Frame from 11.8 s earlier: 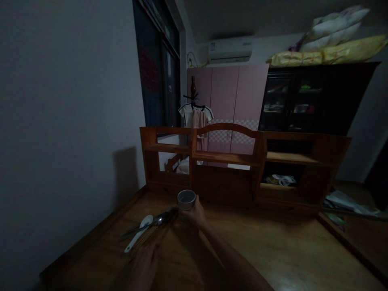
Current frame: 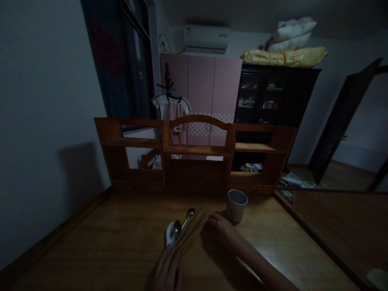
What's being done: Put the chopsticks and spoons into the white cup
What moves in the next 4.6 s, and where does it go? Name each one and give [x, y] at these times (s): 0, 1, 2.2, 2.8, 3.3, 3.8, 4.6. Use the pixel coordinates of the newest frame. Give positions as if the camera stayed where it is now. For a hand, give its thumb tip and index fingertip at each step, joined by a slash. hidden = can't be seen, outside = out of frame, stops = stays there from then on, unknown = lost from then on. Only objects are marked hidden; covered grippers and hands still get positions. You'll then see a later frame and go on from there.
bunch of wooden chopsticks: [192, 233] [186, 241] [176, 254] [169, 250] [163, 248] [204, 215] [220, 233]
left hand: [178, 266]/[181, 252] [163, 283]/[175, 268] [183, 270]/[185, 261] unknown
right hand: [215, 227]/[203, 223] [211, 210]/[199, 212] [210, 217]/[204, 218] [208, 219]/[201, 218] [209, 211]/[204, 212] [231, 213]/[217, 200] [221, 218]/[222, 222]

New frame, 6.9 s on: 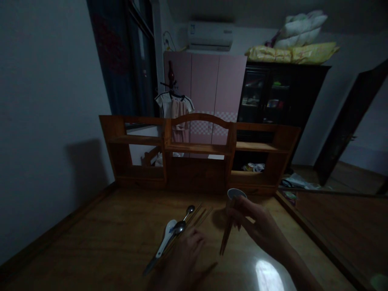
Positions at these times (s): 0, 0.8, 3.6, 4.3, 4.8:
left hand: [203, 243]/[211, 243] [170, 237]/[170, 240] unknown
right hand: [232, 212]/[234, 217] [237, 210]/[237, 211] [236, 211]/[236, 213] [232, 212]/[233, 215] [226, 220]/[230, 222]

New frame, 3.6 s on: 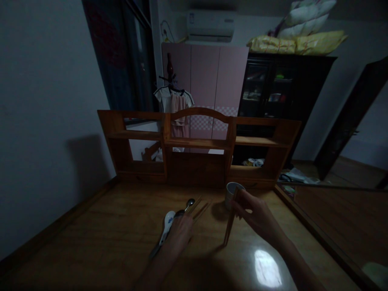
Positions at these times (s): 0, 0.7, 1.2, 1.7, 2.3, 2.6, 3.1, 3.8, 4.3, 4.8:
bunch of wooden chopsticks: [230, 220] [223, 220] [221, 223] [221, 222] [222, 224] [221, 224] [222, 221] [148, 220] [199, 214] [223, 231]
wooden chopstick: [195, 218] [195, 218] [195, 218] [195, 218] [195, 218] [195, 218] [195, 218] [184, 225] [180, 228] [180, 228]
right hand: [234, 203]/[234, 205] [230, 203]/[231, 206] [224, 211]/[228, 213] [222, 214]/[221, 214] [227, 203]/[227, 204] [224, 202]/[225, 202] [229, 187]/[229, 191] unknown

